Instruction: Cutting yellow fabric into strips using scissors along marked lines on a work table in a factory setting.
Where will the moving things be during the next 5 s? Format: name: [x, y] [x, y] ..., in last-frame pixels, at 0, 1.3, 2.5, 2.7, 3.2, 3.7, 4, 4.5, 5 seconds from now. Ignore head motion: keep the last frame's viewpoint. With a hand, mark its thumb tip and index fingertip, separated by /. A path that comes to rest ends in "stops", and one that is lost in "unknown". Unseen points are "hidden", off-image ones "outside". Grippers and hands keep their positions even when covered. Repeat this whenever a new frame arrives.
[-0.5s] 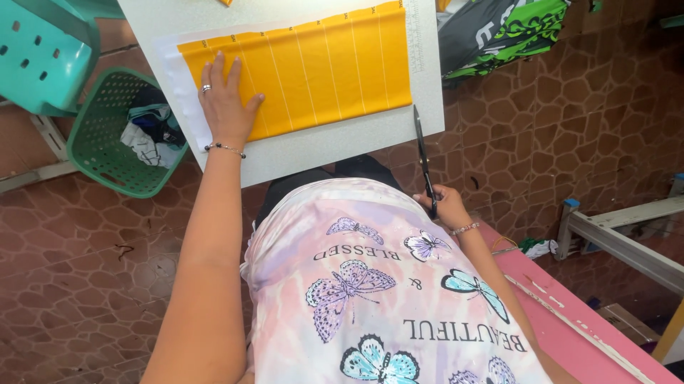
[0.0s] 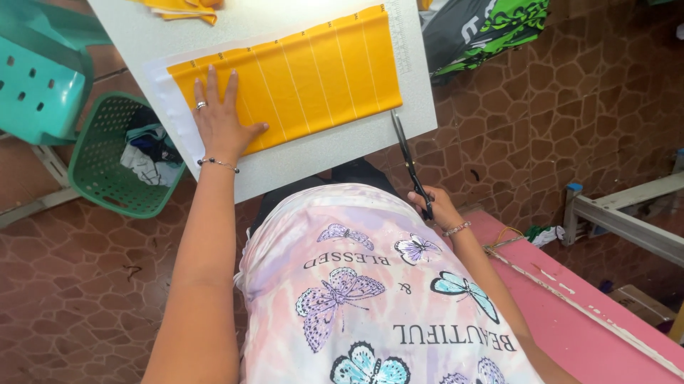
black scissors: [410, 166] [393, 146] [380, 98] [382, 99] [375, 72] [397, 140] [390, 171] [382, 169] [367, 155]
yellow fabric panel with marked lines: [291, 85] [291, 85] [291, 85] [291, 85] [291, 85] [291, 85] [283, 93] [278, 91] [275, 90]
right hand: [409, 194]/[420, 207] [386, 171]/[395, 184] [370, 124]/[381, 140] [372, 127]/[384, 142] [367, 101]/[380, 117] [395, 162]/[401, 174] [393, 200]/[398, 210] [383, 197]/[387, 205] [364, 180]/[373, 192]

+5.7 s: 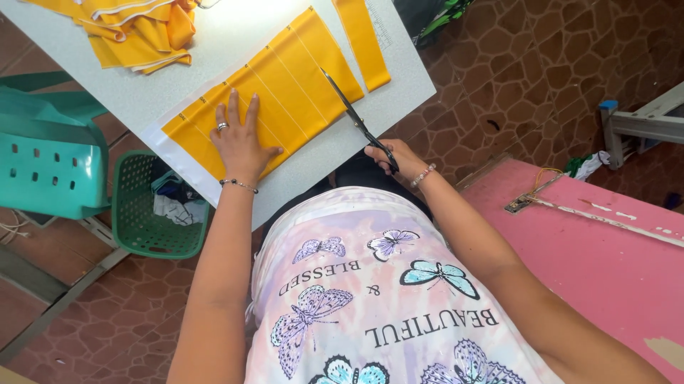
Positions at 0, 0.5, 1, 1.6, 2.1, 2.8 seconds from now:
black scissors: [360, 124] [354, 112] [348, 103] [333, 80] [338, 85] [374, 137]
left hand: [278, 152]/[256, 97] [278, 151]/[256, 96] [278, 150]/[256, 95] [277, 151]/[255, 96] [277, 152]/[256, 97] [254, 161]/[221, 116]
right hand: [363, 150]/[374, 162] [359, 139]/[369, 151] [349, 130]/[363, 142] [333, 107]/[352, 118] [342, 110]/[358, 126] [381, 160]/[395, 167]

